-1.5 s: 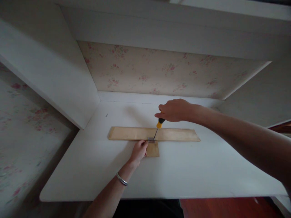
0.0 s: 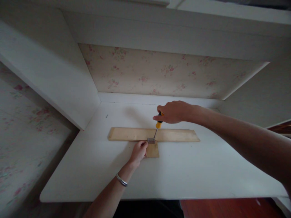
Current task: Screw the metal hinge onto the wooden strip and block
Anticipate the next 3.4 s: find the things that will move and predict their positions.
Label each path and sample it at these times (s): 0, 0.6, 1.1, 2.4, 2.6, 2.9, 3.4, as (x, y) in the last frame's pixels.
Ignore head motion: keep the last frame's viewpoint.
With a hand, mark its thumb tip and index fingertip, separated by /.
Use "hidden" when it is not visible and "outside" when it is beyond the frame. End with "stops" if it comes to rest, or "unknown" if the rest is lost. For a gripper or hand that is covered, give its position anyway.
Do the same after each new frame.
right hand: (156, 119)/(160, 114) (158, 122)/(158, 116) (156, 119)/(163, 117) (160, 121)/(156, 119) (157, 122)/(159, 118) (158, 124)/(154, 117) (155, 122)/(154, 114)

